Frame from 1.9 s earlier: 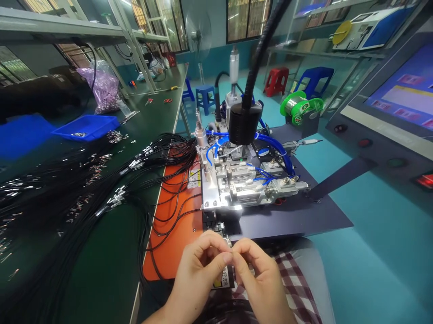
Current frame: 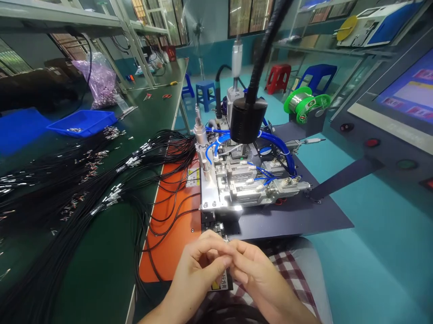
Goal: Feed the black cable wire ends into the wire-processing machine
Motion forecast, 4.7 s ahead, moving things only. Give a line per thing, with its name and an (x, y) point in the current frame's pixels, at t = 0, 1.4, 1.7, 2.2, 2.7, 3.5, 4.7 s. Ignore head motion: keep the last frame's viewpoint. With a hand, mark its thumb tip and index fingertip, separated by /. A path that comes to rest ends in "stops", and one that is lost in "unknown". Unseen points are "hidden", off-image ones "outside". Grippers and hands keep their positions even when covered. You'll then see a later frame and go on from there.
black cable with coloured wire ends: (229, 249) (218, 229) (218, 227) (221, 225) stops
left hand: (234, 255)/(237, 253) (215, 224)/(216, 230) (215, 225)/(216, 225) (209, 229)/(220, 226) (210, 235)/(222, 225) stops
right hand: (226, 247)/(221, 256) (222, 223)/(222, 232) (223, 225)/(223, 234) (225, 222)/(226, 231) stops

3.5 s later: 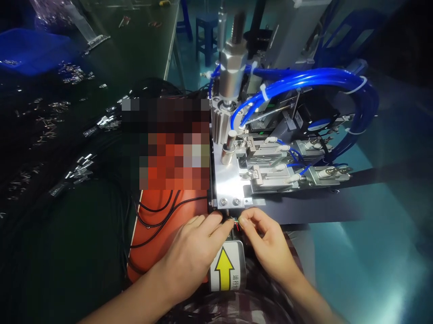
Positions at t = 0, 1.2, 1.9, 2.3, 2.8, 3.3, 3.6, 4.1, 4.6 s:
left hand: (220, 235)/(234, 223) (223, 234)/(233, 223) (225, 234)/(233, 222) (223, 236)/(233, 223) (222, 236)/(233, 225) (212, 236)/(230, 224) (215, 235)/(229, 226) (216, 239)/(227, 233) (215, 244)/(225, 237)

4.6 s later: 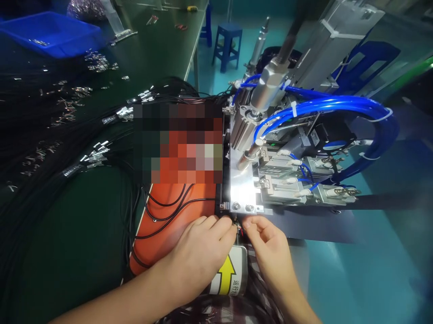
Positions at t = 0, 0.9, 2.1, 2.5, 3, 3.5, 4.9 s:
left hand: (220, 244)/(230, 240) (219, 243)/(228, 242) (219, 239)/(231, 234) (217, 239)/(229, 235) (214, 237)/(228, 238) (212, 235)/(227, 230) (214, 236)/(228, 236)
right hand: (244, 220)/(243, 226) (250, 222)/(247, 225) (245, 221)/(246, 231) (247, 220)/(245, 228) (248, 227)/(244, 237) (247, 228)/(246, 237) (248, 219)/(245, 228)

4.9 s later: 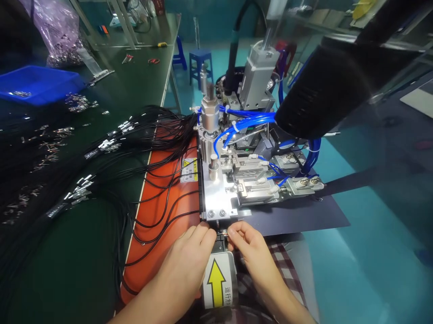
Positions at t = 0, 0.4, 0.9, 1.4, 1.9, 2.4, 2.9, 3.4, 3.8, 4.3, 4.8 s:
left hand: (202, 249)/(216, 246) (205, 247)/(214, 244) (193, 269)/(213, 237) (197, 238)/(205, 238) (189, 245)/(206, 239) (198, 257)/(218, 247) (210, 250)/(227, 239) (188, 277)/(188, 244) (178, 273)/(186, 243) (177, 262)/(188, 259) (148, 318)/(158, 323)
right hand: (228, 226)/(229, 236) (228, 226)/(230, 236) (231, 226)/(230, 235) (229, 228)/(230, 237) (227, 227)/(230, 238) (227, 229)/(229, 239) (230, 226)/(230, 237) (228, 229)/(230, 240) (252, 236)/(244, 244) (271, 257)/(265, 259) (249, 295)/(244, 272)

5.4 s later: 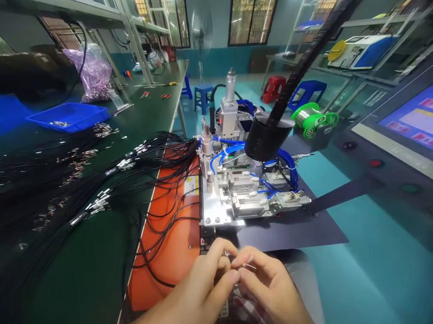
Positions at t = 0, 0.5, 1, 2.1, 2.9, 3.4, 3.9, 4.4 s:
black cable with coloured wire ends: (237, 266) (237, 267) (232, 263) (229, 263) (232, 259) (232, 261) (234, 263) (232, 265)
left hand: (238, 273)/(242, 267) (235, 274)/(230, 275) (233, 266)/(226, 273) (231, 252)/(224, 264) (238, 260)/(236, 262) (237, 264)/(236, 262) (237, 260)/(231, 263) (236, 264)/(228, 268)
right hand: (237, 269)/(238, 271) (254, 256)/(256, 269) (235, 261)/(240, 269) (228, 263)/(233, 277) (239, 252)/(240, 263) (238, 256)/(241, 265) (234, 257)/(238, 270) (233, 249)/(235, 258)

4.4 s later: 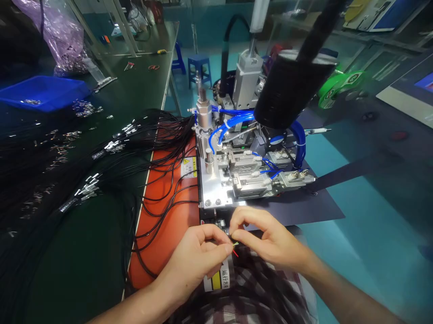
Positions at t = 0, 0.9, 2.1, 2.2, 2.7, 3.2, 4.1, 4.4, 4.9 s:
black cable with coloured wire ends: (233, 246) (230, 239) (230, 240) (230, 240) (229, 238) (229, 237) (225, 231) (222, 222) (223, 221)
left hand: (238, 245)/(228, 249) (233, 241)/(229, 244) (231, 236)/(227, 243) (232, 236)/(226, 241) (230, 236)/(226, 245) (231, 231)/(224, 241) (216, 233)/(224, 234) (208, 231)/(222, 224) (210, 232)/(222, 223)
right hand: (234, 230)/(236, 240) (234, 231)/(244, 242) (232, 236)/(233, 244) (231, 236)/(233, 244) (232, 235)/(234, 246) (233, 234)/(232, 234) (232, 223)/(239, 237) (225, 218)/(230, 228) (226, 217)/(230, 227)

